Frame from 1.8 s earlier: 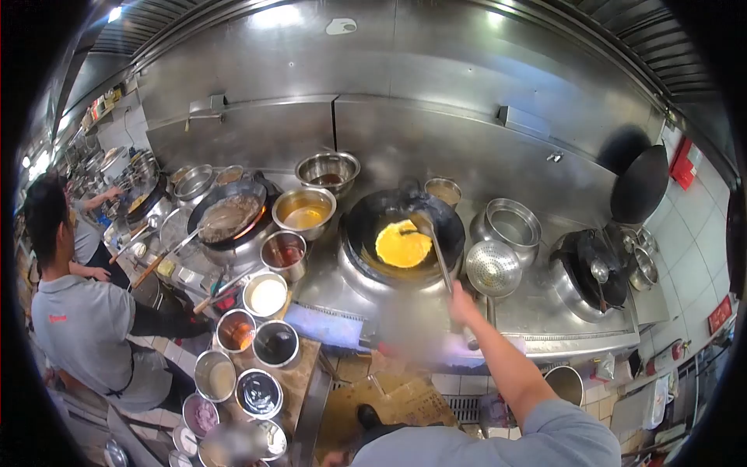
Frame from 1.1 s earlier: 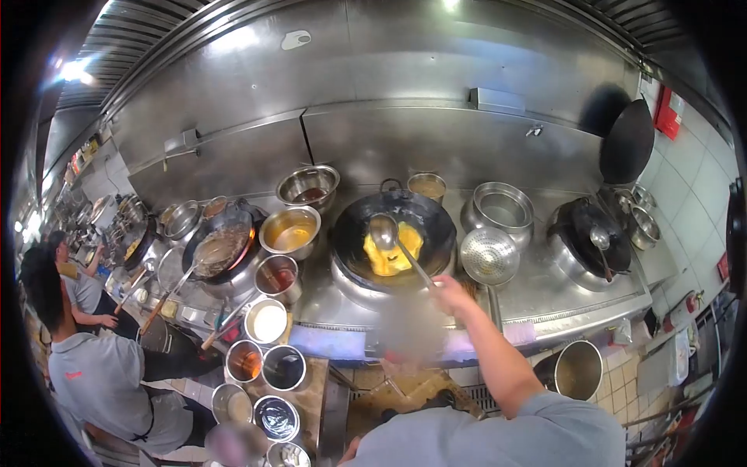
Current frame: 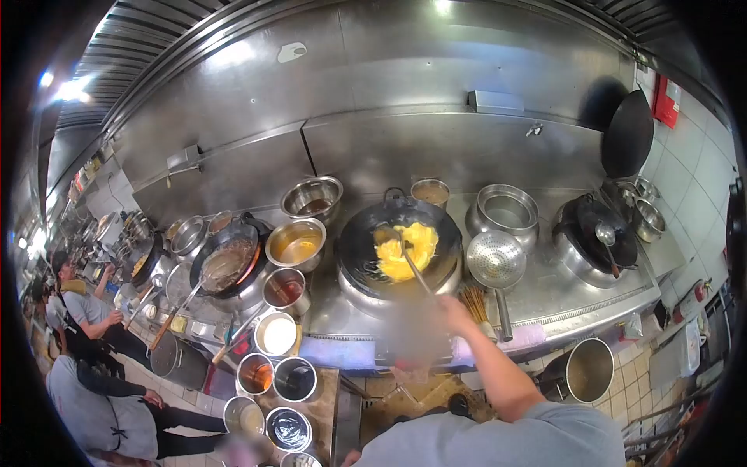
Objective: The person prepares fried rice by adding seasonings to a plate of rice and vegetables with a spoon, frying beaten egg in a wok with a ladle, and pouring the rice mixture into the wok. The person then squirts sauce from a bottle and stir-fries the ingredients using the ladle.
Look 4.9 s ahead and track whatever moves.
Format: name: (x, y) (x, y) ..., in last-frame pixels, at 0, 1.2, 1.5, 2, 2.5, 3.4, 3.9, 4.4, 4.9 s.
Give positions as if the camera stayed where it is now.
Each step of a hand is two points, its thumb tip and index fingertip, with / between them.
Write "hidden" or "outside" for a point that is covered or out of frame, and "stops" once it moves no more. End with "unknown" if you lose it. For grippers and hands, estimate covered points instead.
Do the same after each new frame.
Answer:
long-handled steel ladle: (413, 266) (437, 266) (409, 271) (411, 273) (409, 274) (411, 272) (413, 271) (416, 273) (420, 273)
right hand: (439, 307)/(439, 296) (463, 303)/(461, 291) (452, 310)/(451, 298) (451, 314)/(449, 301) (454, 314)/(450, 302) (451, 304)/(446, 293) (457, 300)/(453, 289) (459, 304)/(455, 292) (469, 304)/(464, 294)

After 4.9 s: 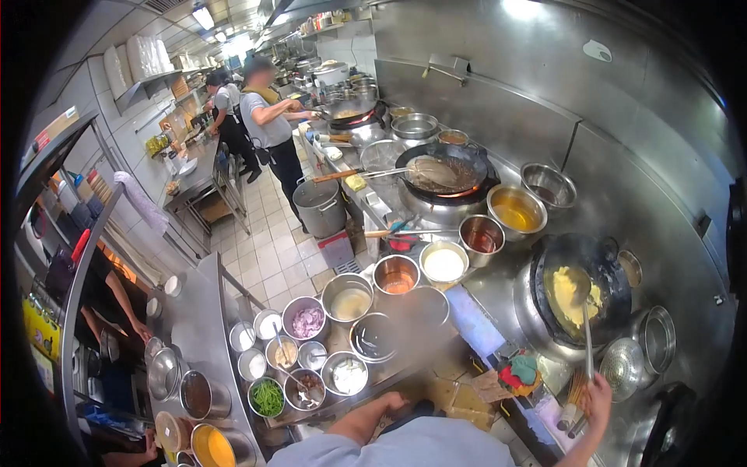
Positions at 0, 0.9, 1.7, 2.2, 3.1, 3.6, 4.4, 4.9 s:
long-handled steel ladle: (587, 325) (596, 324) (604, 333) (614, 353) (614, 348) (613, 344) (597, 309) (602, 322)
black wok with loop handles: (581, 291) (581, 291) (583, 290) (577, 305) (576, 304) (579, 295) stops
left hand: (408, 405)/(403, 404) (407, 418)/(401, 418) (576, 338)/(572, 334) (598, 348)/(588, 345) (593, 350)/(581, 345) (575, 358)/(566, 354) (505, 426)/(508, 416) (511, 426)/(505, 417)
right hand: (590, 382)/(593, 372) (588, 376)/(594, 364) (589, 406)/(600, 389) (630, 423)/(635, 400) (632, 412)/(633, 397) (614, 421)/(621, 403) (597, 376)/(604, 360) (605, 385)/(610, 365)

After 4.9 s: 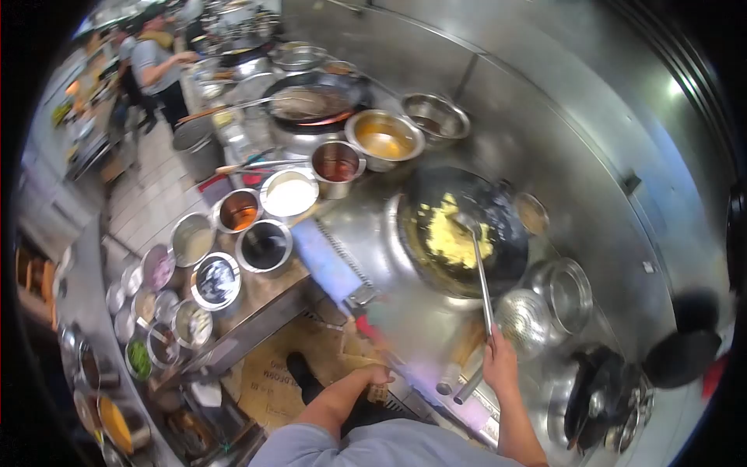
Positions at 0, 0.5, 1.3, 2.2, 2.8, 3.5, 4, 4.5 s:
long-handled steel ladle: (481, 269) (472, 310) (477, 319) (531, 279) (522, 309) (570, 245) (586, 253) (554, 254)
shallow steel bowl: hidden outside outside (463, 173) (525, 153) (292, 318) hidden hidden
left hand: (391, 381)/(386, 370) (211, 452)/(212, 447) outside (417, 146)/(423, 140) (476, 152)/(495, 131) (253, 339)/(261, 327) outside outside
right hand: (490, 348)/(495, 325) (441, 264)/(436, 245) (444, 251)/(431, 236) (505, 381)/(512, 369) (479, 408)/(494, 398) (546, 339)/(557, 320) (588, 343)/(593, 318) (548, 338)/(559, 314)

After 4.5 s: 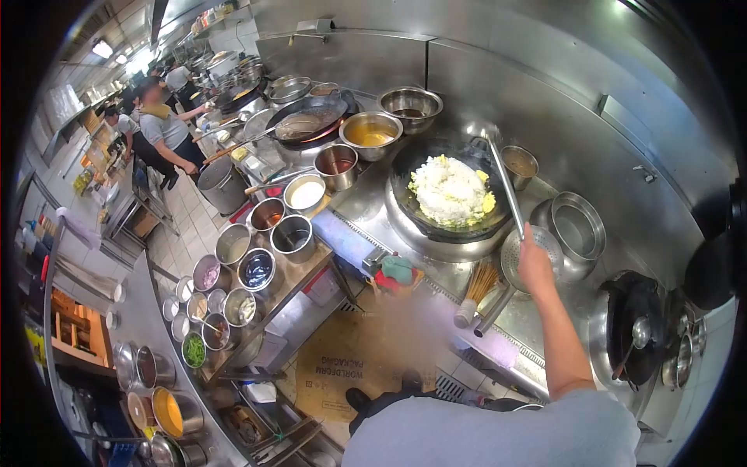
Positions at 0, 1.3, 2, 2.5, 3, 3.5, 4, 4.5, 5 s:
long-handled steel ladle: (503, 175) (475, 218) (462, 205) (460, 211) (458, 216) (505, 202) (555, 207) (538, 186) (547, 189)
dark sauce squeeze bottle with red cap: hidden hidden hidden hidden hidden (206, 220) (398, 153) (404, 128) (417, 130)
left hand: (275, 461)/(283, 457) (315, 412)/(317, 415) (304, 405)/(306, 406) unknown
right hand: (522, 248)/(529, 226) (506, 260)/(504, 242) (482, 250)/(482, 232) unknown

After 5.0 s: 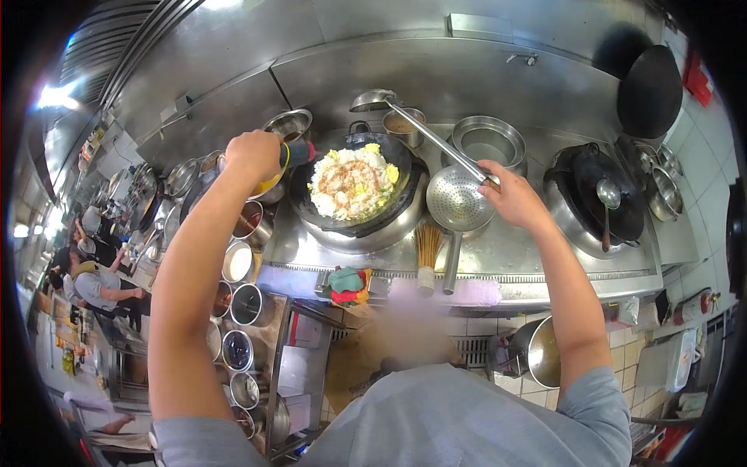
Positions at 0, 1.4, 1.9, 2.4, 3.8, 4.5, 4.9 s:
long-handled steel ladle: (425, 131) (357, 206) (367, 212) (367, 212) (346, 196) (320, 192) (343, 211)
right hand: (482, 189)/(483, 164) (368, 199)/(367, 183) (395, 188)/(391, 173) (501, 193)/(498, 179) (390, 237)/(392, 223) (359, 230)/(361, 217) (383, 260)/(388, 240)

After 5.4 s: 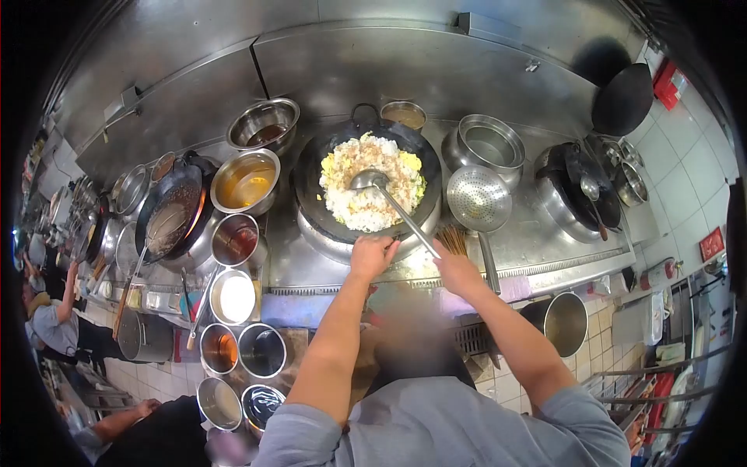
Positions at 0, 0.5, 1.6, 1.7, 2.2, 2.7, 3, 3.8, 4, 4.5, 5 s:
long-handled steel ladle: (399, 210) (437, 254) (402, 188) (395, 187) (413, 189) (397, 184) (405, 223) (410, 219) (434, 236) (449, 239) (398, 223)
black wok with loop handles: (368, 181) (370, 205) (369, 178) stops
left hand: (398, 242)/(391, 244) (414, 250)/(401, 258) (393, 244)/(385, 245) (393, 243)/(386, 246) (393, 244)/(386, 247) (397, 245)/(389, 247) (397, 245)/(391, 245) (396, 244)/(390, 245) (395, 244)/(390, 244) (394, 244)/(389, 245) (391, 244)/(383, 250)
right hand: (438, 263)/(436, 242) (516, 301)/(494, 272) (439, 238)/(436, 214) (434, 248)/(432, 227) (449, 239)/(444, 215) (432, 238)/(430, 218) (449, 275)/(446, 254) (452, 275)/(452, 250) (499, 314)/(499, 277) (502, 312)/(499, 277) (432, 280)/(428, 253)

